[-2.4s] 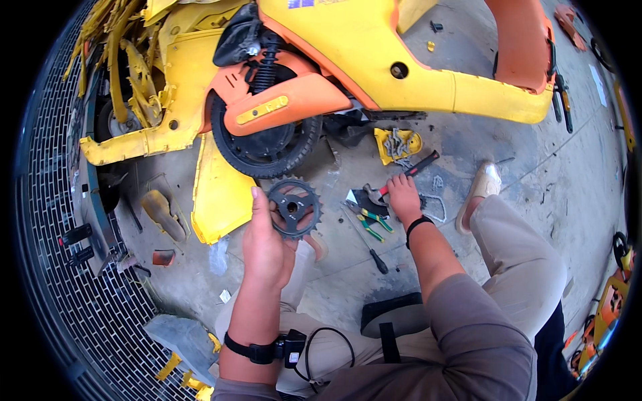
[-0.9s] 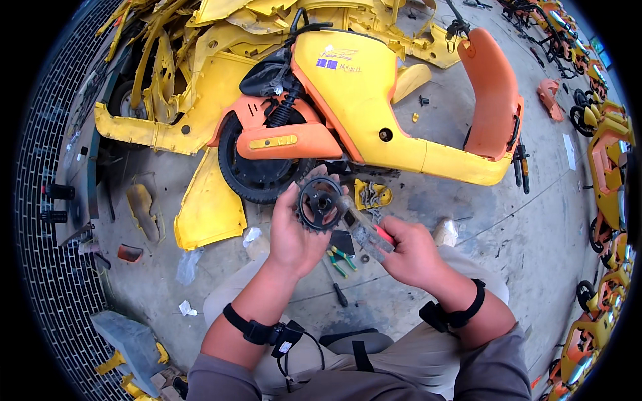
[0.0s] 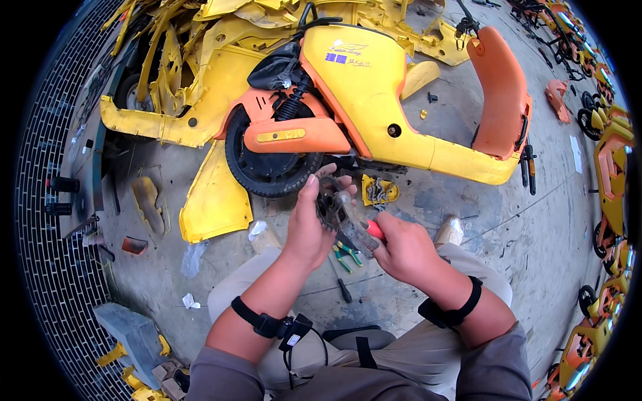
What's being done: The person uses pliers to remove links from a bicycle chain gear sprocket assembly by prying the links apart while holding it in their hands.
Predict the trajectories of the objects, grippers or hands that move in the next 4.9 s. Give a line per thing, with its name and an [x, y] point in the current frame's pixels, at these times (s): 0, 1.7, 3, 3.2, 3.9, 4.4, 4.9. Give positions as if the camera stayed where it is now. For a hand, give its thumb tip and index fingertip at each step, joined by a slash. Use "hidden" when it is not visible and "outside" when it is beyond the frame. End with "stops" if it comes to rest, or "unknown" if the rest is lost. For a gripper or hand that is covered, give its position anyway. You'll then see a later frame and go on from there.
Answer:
black metal sprocket: [330, 204] [352, 185] [333, 181] [317, 187] [261, 207] [265, 209] [254, 208]
red and black handled hammer: [373, 230] [403, 230] [368, 247] [345, 232] [343, 225] [350, 230] [354, 227]
left hand: [309, 176]/[336, 168] [329, 164]/[348, 164] [301, 152]/[328, 151] [192, 175]/[212, 164] [232, 184]/[253, 178] [239, 181]/[256, 173] [223, 185]/[262, 174]
right hand: [366, 241]/[381, 232] [395, 210]/[392, 205] [371, 232]/[368, 227] [349, 219]/[349, 215] [352, 244]/[357, 236] [372, 256]/[374, 252] [348, 267]/[354, 250]

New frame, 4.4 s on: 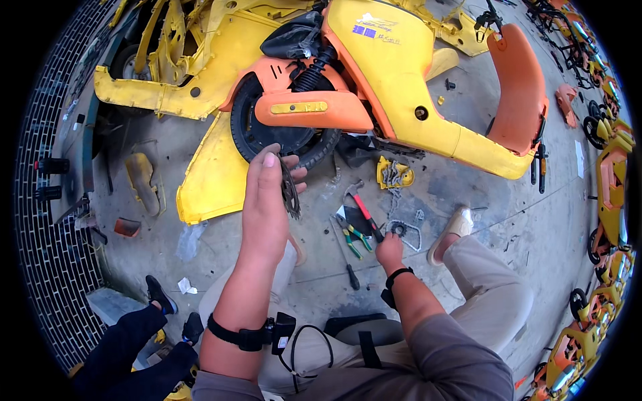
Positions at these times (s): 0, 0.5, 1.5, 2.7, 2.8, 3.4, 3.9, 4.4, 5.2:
black metal sprocket: [290, 189] [279, 188] [373, 209] [391, 212] [392, 211] [371, 209] [352, 192] [348, 171] [387, 196]
green and yellow handled pliers: [352, 235] [352, 235] [418, 237] [408, 224] [410, 223] [401, 220] [387, 208] [414, 188] [402, 235]
left hand: [263, 154]/[278, 147] [240, 158]/[288, 147] [353, 174]/[391, 161] [388, 213]/[395, 168] [390, 214]/[397, 168] [376, 235]/[394, 167] [349, 210]/[370, 158] [352, 199]/[359, 139] [380, 163]/[403, 165]
right hand: [382, 242]/[384, 238] [355, 252]/[362, 235] [437, 290]/[415, 256] [457, 243]/[461, 197] [458, 243]/[461, 198] [450, 235]/[450, 198] [431, 229]/[428, 197] [433, 233]/[428, 207] [436, 285]/[413, 267]

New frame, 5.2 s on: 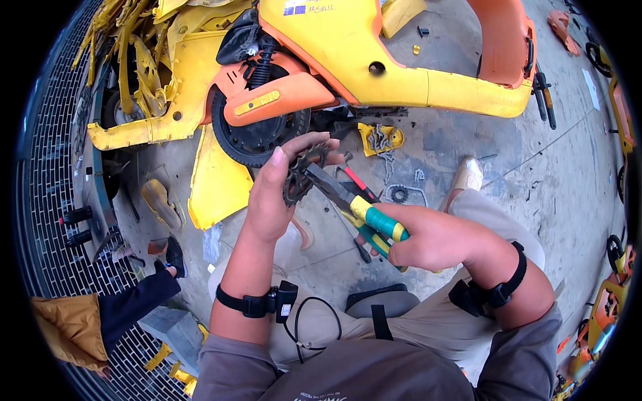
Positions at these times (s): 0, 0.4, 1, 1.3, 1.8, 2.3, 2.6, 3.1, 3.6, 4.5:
black metal sprocket: [304, 172] [305, 174] [296, 174] [299, 165] [298, 158] [289, 165] [297, 169] [297, 173] [295, 171] [309, 148]
green and yellow handled pliers: [357, 206] [356, 207] [349, 206] [349, 202] [342, 195] [352, 212] [350, 212] [347, 208] [341, 210] [377, 164]
left hand: [274, 145]/[324, 134] [283, 152]/[326, 141] [311, 193]/[319, 138] [308, 176]/[313, 139] [279, 168]/[291, 138] [302, 175]/[301, 141] [308, 182]/[313, 145] [297, 184]/[312, 153] [303, 180]/[315, 151] [307, 163]/[298, 137]
right hand: [392, 258]/[367, 239] [392, 257]/[369, 242] [369, 252]/[351, 233] [370, 249]/[347, 228] [371, 244]/[354, 215] [385, 263]/[345, 231] [376, 258]/[348, 240] [373, 257]/[350, 238] [368, 257]/[344, 227] [393, 203]/[366, 174]

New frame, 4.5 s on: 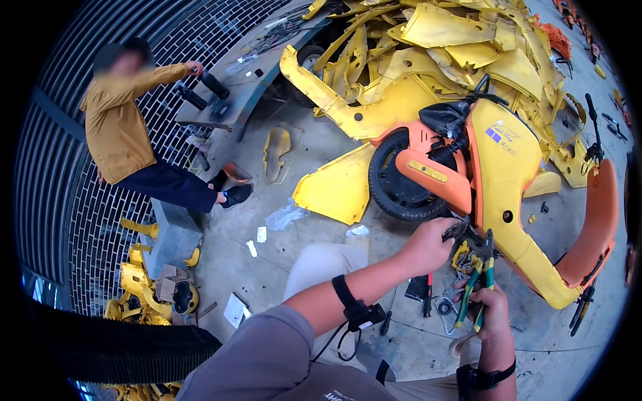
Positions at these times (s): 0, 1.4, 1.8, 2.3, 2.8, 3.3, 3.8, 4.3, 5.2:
black metal sprocket: [457, 233] [455, 245] [458, 246] [428, 197] [453, 251] [454, 255] [455, 254] [450, 249] [440, 243]
green and yellow handled pliers: [483, 271] [460, 290] [458, 293] [507, 287] [473, 301] [472, 291] [471, 283] [469, 279] [476, 266]
left hand: [451, 239]/[456, 221] [451, 251]/[472, 240] [451, 249]/[471, 239] [432, 211]/[436, 201] [460, 263]/[464, 243] [453, 265]/[467, 241] [442, 259]/[468, 237] [440, 257]/[464, 234] [442, 251]/[445, 238]
right hand: [476, 297]/[469, 272] [452, 328]/[447, 295] [449, 326]/[452, 297] [481, 320]/[495, 289] [462, 338]/[462, 299] [479, 322]/[492, 277] [481, 312]/[495, 275] [482, 307]/[490, 270] [472, 296]/[480, 270]

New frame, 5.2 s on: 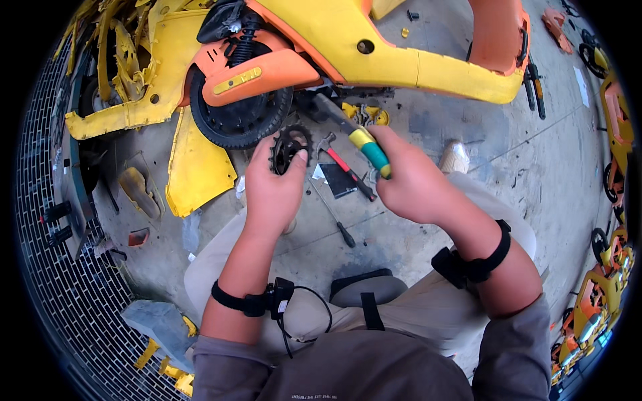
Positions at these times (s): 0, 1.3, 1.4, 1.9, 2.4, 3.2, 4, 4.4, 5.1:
black metal sprocket: [291, 149] [287, 170] [287, 170] [292, 171] [291, 173] [257, 140] [294, 150] [279, 155] [287, 165]
green and yellow handled pliers: [359, 136] [346, 228] [347, 228] [347, 234] [342, 243] [376, 185] [384, 155] [370, 177] [348, 173]
left hand: [301, 156]/[293, 137] [294, 177]/[304, 134] [290, 180]/[304, 137] [291, 181]/[312, 140] [294, 180]/[317, 142] [278, 144]/[265, 109] [229, 139]/[292, 114] [204, 147]/[279, 119] [238, 133]/[294, 127]
right hand: [384, 174]/[369, 138] [411, 291]/[322, 253] [412, 290]/[320, 255] [411, 297]/[312, 264] [391, 313]/[315, 271] [406, 277]/[341, 221] [395, 244]/[346, 164] [402, 218]/[360, 146] [400, 182]/[359, 138]

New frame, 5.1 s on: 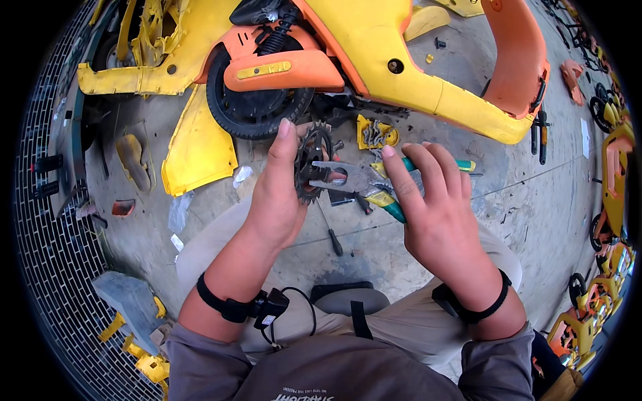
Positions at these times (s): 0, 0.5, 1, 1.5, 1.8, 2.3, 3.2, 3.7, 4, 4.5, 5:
black metal sprocket: [315, 164] [322, 164] [322, 160] [323, 159] [320, 158] [308, 157] [300, 157] [302, 156] [305, 154] [329, 116] [327, 135]
green and yellow handled pliers: [371, 183] [374, 177] [373, 171] [371, 170] [366, 170] [355, 170] [346, 168] [348, 168] [349, 166] [368, 146] [345, 159]
left hand: [274, 122]/[327, 128] [307, 119]/[343, 127] [310, 118]/[341, 130] [311, 118]/[337, 125] [308, 120]/[332, 127] [295, 121]/[323, 128] [291, 121]/[314, 127] [293, 123]/[314, 128] [297, 120]/[317, 127] [282, 109]/[291, 118] [366, 155]/[370, 167]
right hand: [416, 201]/[390, 153] [415, 195]/[396, 152] [409, 190]/[392, 149] [409, 189]/[392, 146] [403, 189]/[388, 148] [388, 185]/[378, 149] [380, 180]/[373, 145] [380, 181]/[375, 149] [380, 181]/[377, 152] [391, 179]/[390, 146] [356, 204]/[381, 160]

